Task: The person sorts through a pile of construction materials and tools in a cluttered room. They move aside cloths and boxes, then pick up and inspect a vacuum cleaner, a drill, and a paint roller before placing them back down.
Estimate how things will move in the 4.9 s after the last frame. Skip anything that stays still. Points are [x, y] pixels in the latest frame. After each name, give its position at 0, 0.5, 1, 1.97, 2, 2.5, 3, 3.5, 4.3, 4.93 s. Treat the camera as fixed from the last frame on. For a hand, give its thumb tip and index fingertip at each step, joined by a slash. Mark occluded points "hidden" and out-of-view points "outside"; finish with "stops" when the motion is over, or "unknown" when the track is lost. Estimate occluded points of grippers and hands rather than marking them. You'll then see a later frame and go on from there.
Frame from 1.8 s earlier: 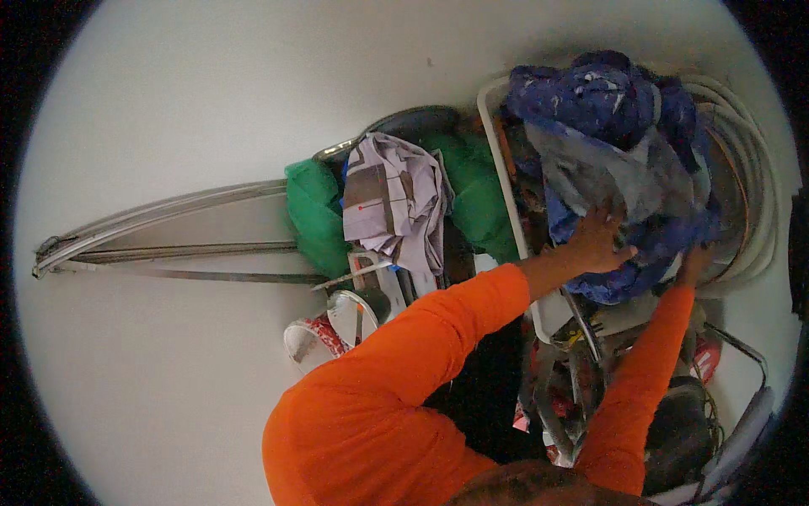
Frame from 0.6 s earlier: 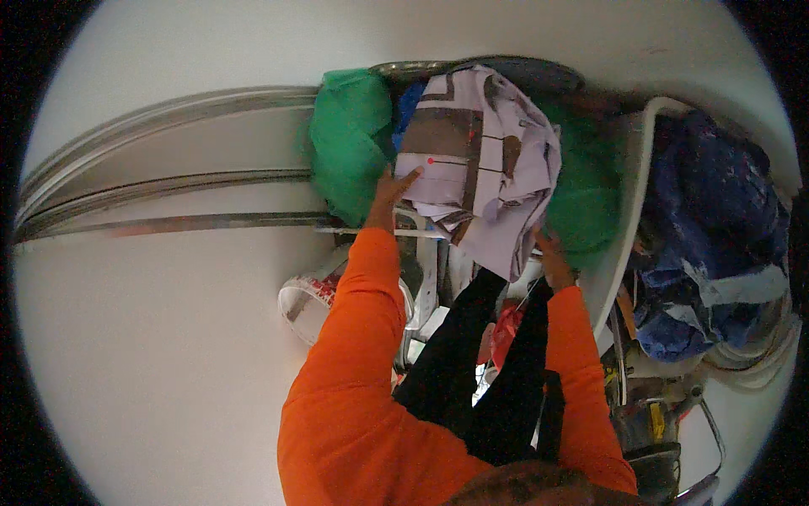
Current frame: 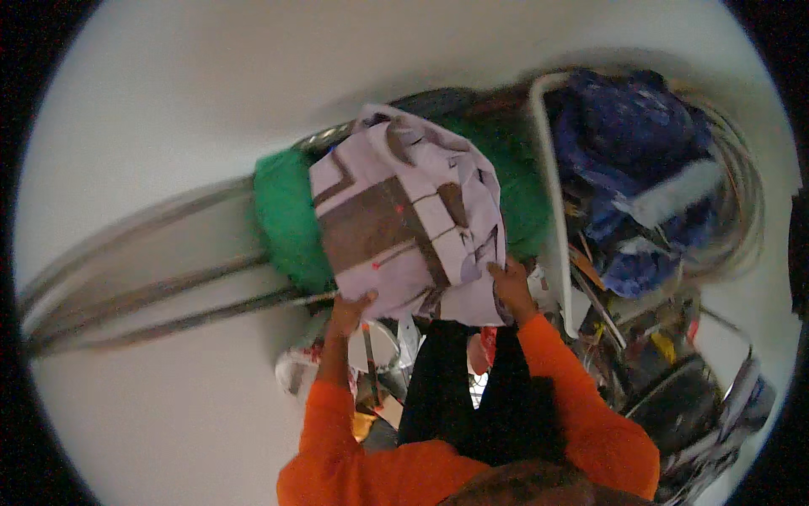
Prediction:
folded lilac and brown banner: [411, 218] [667, 244] [632, 190] [667, 199] stops
large white banner with black stripes: [727, 430] [727, 430] [727, 430] [690, 444] [692, 443] [694, 473] [747, 404] [636, 197] [646, 193] [653, 182]
bright blue woven sack: [428, 232] [428, 232] [428, 232] [428, 232] [428, 232] [428, 232] [428, 232] [428, 232] [392, 204] [358, 198]
left hand: [376, 296]/[366, 282] [580, 194]/[556, 160] [590, 158]/[563, 122] [710, 415]/[707, 410] [710, 416]/[708, 411] [704, 480]/[716, 470] unknown
right hand: [493, 266]/[496, 257] [661, 302]/[677, 300] outside/[655, 496] [649, 486]/[649, 480] [649, 486]/[649, 482] outside [699, 465]/[708, 463] [686, 279]/[703, 271] [650, 250]/[669, 228] [531, 265]/[540, 234]

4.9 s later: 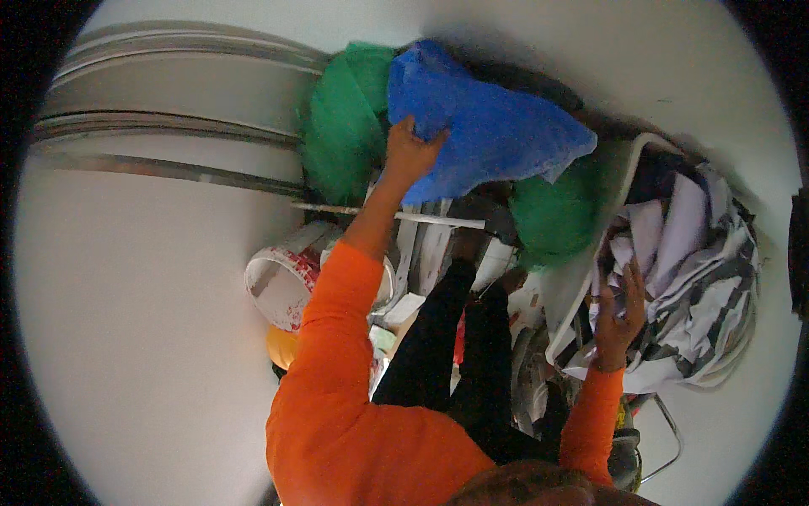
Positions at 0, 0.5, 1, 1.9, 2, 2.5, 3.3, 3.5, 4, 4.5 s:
bright blue woven sack: [480, 126] hidden hidden hidden [749, 421] [712, 304] [697, 295] [691, 318] stops
rolled bundle of green netting: [556, 213] [556, 213] [556, 213] [556, 213] [556, 213] [556, 213] [556, 213] [556, 213] [551, 173] [576, 187]
left hand: [444, 139]/[430, 122] [504, 430]/[588, 417] unknown

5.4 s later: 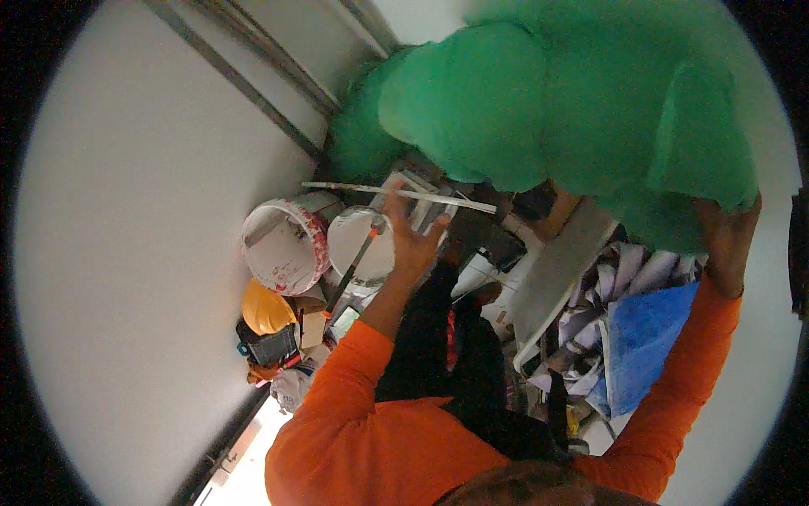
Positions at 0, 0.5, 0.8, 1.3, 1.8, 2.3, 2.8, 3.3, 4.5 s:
rolled bundle of green netting: [569, 114] [374, 71] [391, 106] [353, 97] [366, 80] [400, 89] stops
black tool case with red latches: [488, 240] [488, 240] [488, 240] [479, 230] [484, 250] [600, 285] [621, 359] [630, 358] [542, 374]
left hand: [447, 220]/[395, 185] [376, 145]/[341, 112] [383, 122]/[366, 93] [372, 120]/[356, 85] [359, 116]/[343, 84] [361, 124]/[342, 93] [394, 191]/[376, 152] [542, 285]/[546, 258] [547, 337]/[542, 348]
right hand: [699, 182]/[725, 150] [396, 51]/[364, 25] [439, 125]/[437, 97] [489, 245]/[496, 226] [482, 267]/[485, 243] [578, 325]/[606, 296] [628, 374]/[632, 381] [625, 360]/[620, 355] [526, 381]/[534, 374]

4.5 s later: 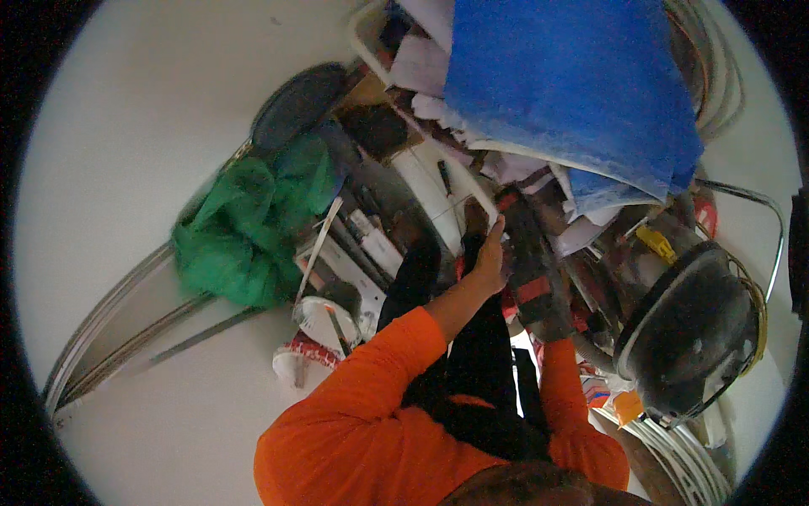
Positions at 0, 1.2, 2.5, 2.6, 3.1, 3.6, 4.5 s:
small black-handled hand tool: [445, 180] [445, 180] [429, 227] [444, 239] hidden hidden hidden
flat brown cardboard box: [373, 111] [373, 111] [373, 111] [373, 111] [371, 110] [315, 115] [234, 244]
left hand: [500, 218]/[521, 227] [351, 281]/[363, 279] [385, 285]/[385, 285] [385, 285]/[386, 283] [391, 289]/[392, 286] [386, 283]/[384, 279] [330, 271]/[338, 261]
right hand: [536, 280]/[546, 258] [461, 214]/[462, 201] [424, 237]/[423, 217] [442, 248]/[435, 231] [429, 136]/[437, 132] [404, 151]/[403, 146] [441, 210]/[432, 195]

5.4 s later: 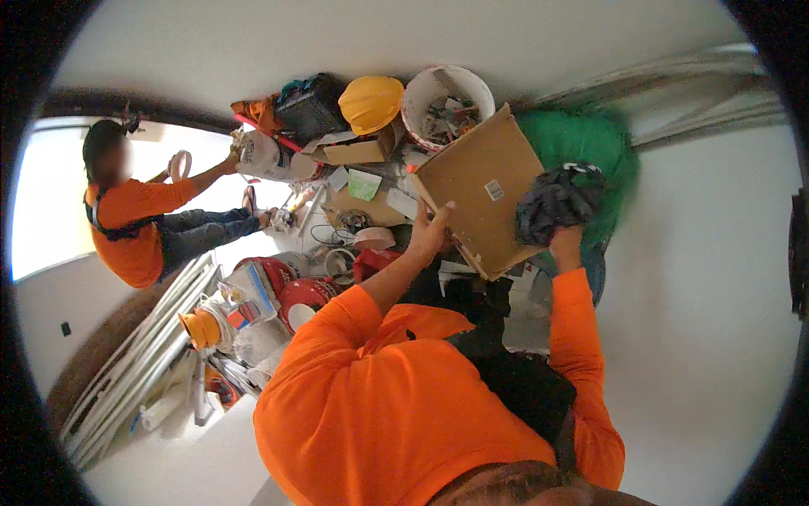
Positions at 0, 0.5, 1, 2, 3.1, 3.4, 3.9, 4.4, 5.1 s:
flat brown cardboard box: [483, 192] [443, 196] [383, 222] [311, 292] [211, 283] stops
crumpled black rag: [559, 202] [532, 188] [484, 100] hidden [441, 122] stops
left hand: [452, 205]/[429, 194] [412, 219]/[393, 211] [362, 260]/[356, 265] [327, 312]/[339, 306] [387, 256]/[381, 261] [347, 275]/[342, 282] [344, 244]/[339, 247] [337, 227]/[333, 233] [395, 298]/[388, 303]
right hand: [545, 212]/[546, 195] [530, 179]/[519, 174] [478, 109]/[493, 109] [502, 186]/[505, 179] [538, 222]/[540, 215] [567, 255]/[572, 246] [542, 311]/[542, 307] [524, 370]/[531, 360] [578, 335]/[578, 327]

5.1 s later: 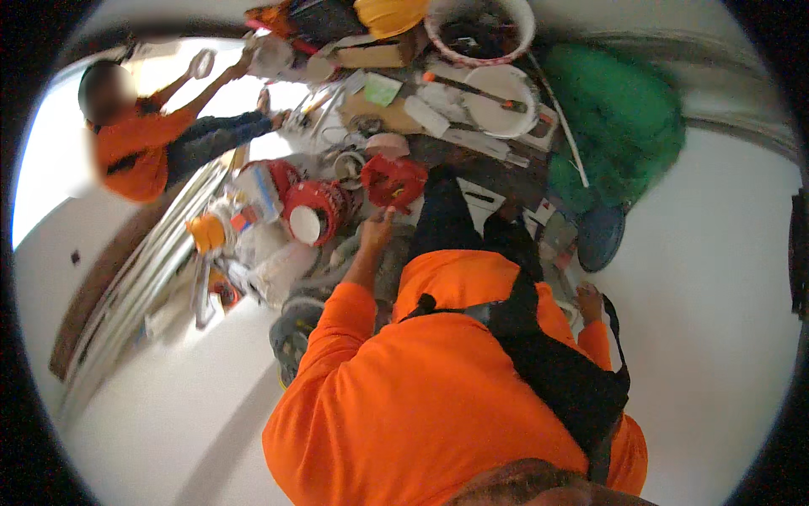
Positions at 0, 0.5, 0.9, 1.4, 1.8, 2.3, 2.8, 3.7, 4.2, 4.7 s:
left hand: [393, 209]/[386, 212] [403, 271]/[395, 269] [407, 268]/[405, 269] [370, 221]/[372, 220] [425, 211]/[409, 197] [470, 193]/[458, 169] [481, 206]/[471, 182] [480, 206]/[469, 180] [479, 204]/[466, 178] [402, 236]/[392, 237]
right hand: [578, 290]/[579, 281] [591, 255]/[590, 252] [591, 215]/[591, 211] [580, 173]/[581, 168] [530, 162]/[533, 156] [418, 221]/[430, 210] [435, 210]/[445, 201] [439, 219]/[439, 211] [440, 216]/[440, 209] [550, 154]/[548, 140]

